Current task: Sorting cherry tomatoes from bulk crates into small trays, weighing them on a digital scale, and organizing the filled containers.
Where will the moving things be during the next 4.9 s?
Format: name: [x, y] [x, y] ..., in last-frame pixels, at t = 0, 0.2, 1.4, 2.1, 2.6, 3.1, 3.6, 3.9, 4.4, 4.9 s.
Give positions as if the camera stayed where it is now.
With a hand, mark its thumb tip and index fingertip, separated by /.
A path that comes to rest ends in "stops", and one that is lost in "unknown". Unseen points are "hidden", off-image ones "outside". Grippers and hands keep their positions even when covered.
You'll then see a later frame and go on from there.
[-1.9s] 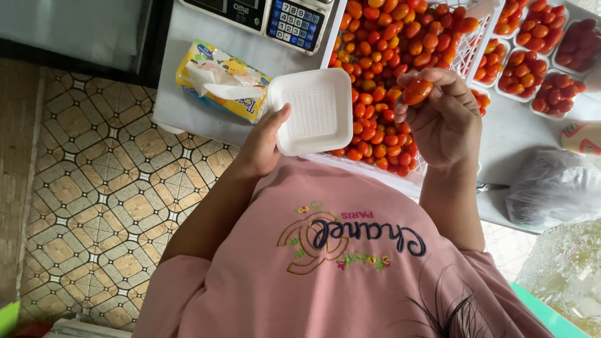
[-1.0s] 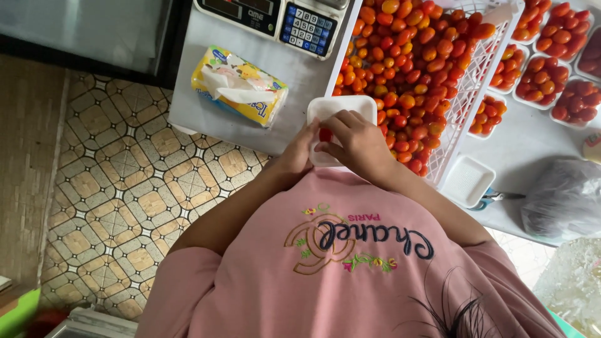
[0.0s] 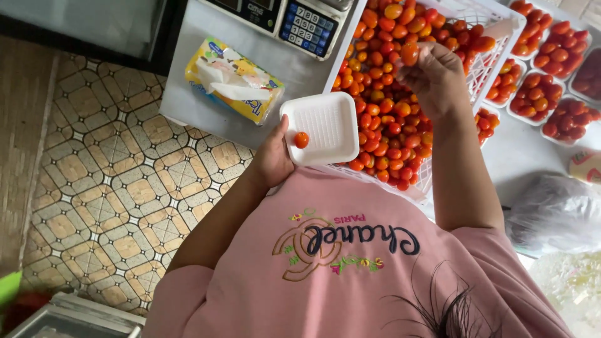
white foam tray: [320, 129] [329, 124] [305, 135] [328, 127] [338, 126] [305, 132] [310, 130] [317, 123] [316, 115] [287, 140]
red cherry tomato: [301, 140] [309, 131] [286, 151] [305, 140] [316, 139] [287, 147] [292, 145] [296, 138] [295, 129] [269, 152]
oval orange-red cherry tomato: [409, 54] [409, 71] [290, 136] [314, 125] [326, 124] [291, 131] [297, 129] [301, 121] [301, 112] [275, 137]
small orange cherry tomato: hidden hidden hidden [398, 60] [342, 140] [302, 151] [306, 149] [311, 143] [311, 136] [283, 157]
left hand: [286, 112]/[319, 110] [295, 106]/[331, 103] [273, 118]/[305, 121] [300, 105]/[327, 117] [316, 92]/[337, 117] [271, 114]/[300, 123] [276, 111]/[304, 117] [285, 103]/[316, 106] [285, 84]/[308, 104] [263, 118]/[281, 134]
right hand: [420, 48]/[411, 55] [417, 71]/[408, 70] [369, 39]/[378, 36] [399, 69]/[399, 50] [341, 145]/[343, 129] [420, 52]/[411, 43] [396, 54]/[401, 44] [446, 67]/[454, 49] [413, 107]/[414, 103] [370, 23]/[367, 9]

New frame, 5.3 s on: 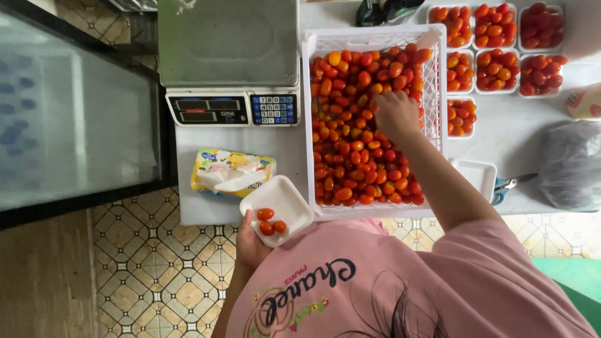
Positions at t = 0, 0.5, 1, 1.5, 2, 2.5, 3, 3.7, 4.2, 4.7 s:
white foam tray: [276, 210] [312, 193] [350, 202] [344, 177] [351, 173] [353, 169] [351, 177] [353, 173] [337, 175] [335, 176]
red cherry tomato: [267, 228] [300, 210] [342, 222] [330, 193] [336, 187] [336, 182] [336, 189] [339, 189] [322, 192] [320, 191]
oval orange-red cherry tomato: [265, 214] [300, 196] [339, 207] [332, 179] [339, 174] [341, 168] [340, 176] [338, 174] [318, 177] [316, 176]
small orange cherry tomato: [280, 226] [315, 210] [355, 219] [345, 194] [348, 189] [350, 185] [349, 193] [351, 193] [335, 195] [333, 193]
round red cherry tomato: hidden hidden hidden [392, 78] [412, 132] [389, 153] [359, 181] [353, 181] [334, 183] [331, 181]
left hand: [247, 202]/[269, 208] [278, 189]/[306, 176] [318, 207]/[339, 201] [315, 172]/[339, 163] [322, 156]/[346, 158] [329, 150]/[349, 160] [326, 152]/[357, 169] [325, 155]/[353, 171] [301, 166]/[332, 161] [300, 163]/[333, 162]
right hand: [374, 107]/[375, 100] [422, 82]/[415, 75] [361, 60]/[350, 48] [398, 89]/[391, 80] [423, 137]/[397, 129] [390, 167]/[392, 148] [362, 189]/[358, 175] [356, 185]/[348, 175] [391, 99]/[382, 89] [347, 76]/[322, 62]

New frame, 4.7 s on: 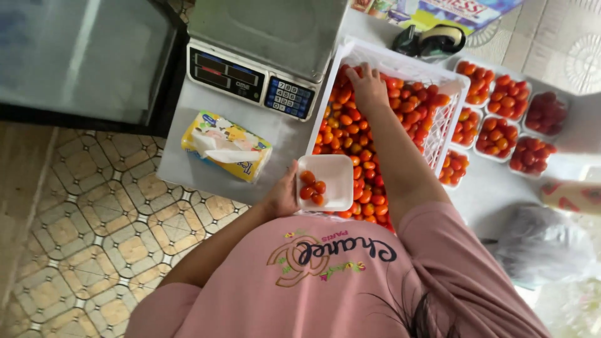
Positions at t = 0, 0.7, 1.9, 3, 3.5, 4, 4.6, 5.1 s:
left hand: [297, 159]/[327, 170] [300, 161]/[331, 171] [299, 160]/[329, 168] [295, 156]/[311, 187] [294, 157]/[317, 189] [302, 155]/[322, 186] [308, 154]/[327, 180] [302, 152]/[315, 175]
right hand: [367, 94]/[349, 73] [365, 97]/[367, 97] [358, 93]/[361, 100] [390, 163]/[390, 154] [374, 110]/[372, 105] [378, 93]/[379, 93] [381, 95]/[379, 88] [388, 115]/[388, 103]

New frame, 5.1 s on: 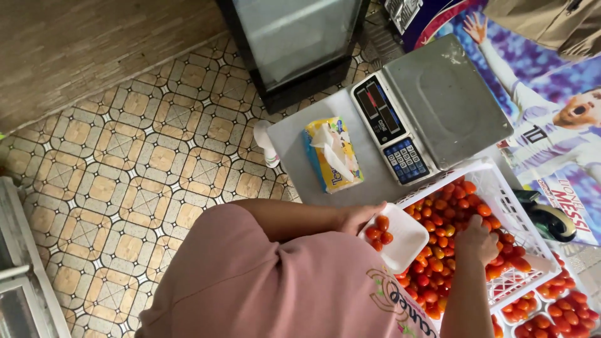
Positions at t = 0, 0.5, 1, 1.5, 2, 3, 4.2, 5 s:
white foam tray: [394, 238] [400, 246] [446, 257] [451, 255] [413, 259] [393, 228] [419, 252] [398, 248]
red cherry tomato: [373, 233] [380, 236] [418, 246] [424, 245] [390, 248] [373, 224] [400, 244] [378, 240]
oval orange-red cherry tomato: [382, 223] [391, 228] [435, 236] [440, 235] [403, 239] [382, 213] [410, 236] [388, 232]
small orange cherry tomato: [377, 244] [381, 250] [422, 262] [427, 262] [392, 263] [378, 236] [403, 257] [383, 253]
round red cherry tomato: [386, 238] [393, 244] [436, 256] [441, 255] [403, 257] [386, 229] [412, 251] [389, 247]
red cherry tomato: hidden hidden [529, 304] [504, 303] [417, 260] [399, 228] [423, 253] [399, 231]
small red cherry tomato: hidden hidden hidden hidden hidden hidden [422, 261] [401, 248]
left hand: [386, 201]/[383, 226] [396, 205]/[401, 233] [445, 211]/[437, 241] [447, 210]/[453, 238] [407, 220]/[403, 250] [385, 189]/[403, 222] [419, 207]/[418, 245] [394, 212]/[403, 240]
right hand: [467, 234]/[473, 227] [451, 265]/[463, 266] [536, 318]/[535, 289] [489, 307]/[523, 301] [456, 288]/[469, 281] [467, 202]/[473, 201] [423, 262]/[433, 256] [461, 211]/[473, 197]

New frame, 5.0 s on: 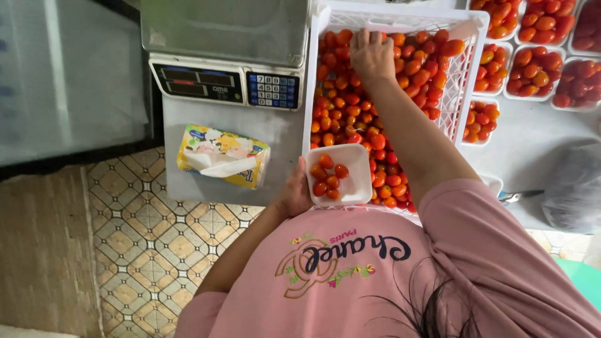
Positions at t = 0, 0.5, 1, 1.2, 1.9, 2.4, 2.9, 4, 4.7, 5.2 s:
small red cherry tomato: [341, 171] [341, 169] [343, 168] [343, 169] [342, 167] [341, 170] [342, 168] [342, 165] [340, 154] [339, 156]
large orange-red cherry tomato: hidden [389, 67] [404, 104] [370, 128] [358, 121] stops
large oval cherry tomato: hidden hidden hidden hidden [360, 55] [390, 117] [422, 108] [347, 189] stops
right hand: [365, 57]/[360, 33] [394, 75]/[395, 56] [406, 108]/[402, 97] [373, 115]/[372, 106] [368, 56]/[358, 48] [394, 132]/[401, 100] [439, 111]/[420, 95] [355, 168]/[352, 155] [373, 48]/[367, 45] [364, 51]/[362, 44]

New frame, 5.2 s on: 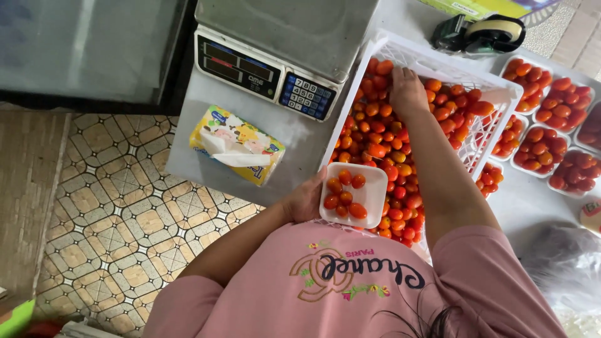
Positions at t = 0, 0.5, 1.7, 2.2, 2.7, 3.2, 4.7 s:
red cherry tomato: hidden hidden hidden [458, 163] [447, 201] [398, 202] [357, 195]
red cherry tomato: hidden hidden hidden [454, 204] hidden hidden [370, 176]
right hand: [396, 88]/[396, 81] [392, 93]/[395, 80] [400, 104]/[404, 95] [464, 168]/[443, 154] [442, 212]/[460, 202] [385, 213]/[391, 201] [392, 189]/[391, 180]

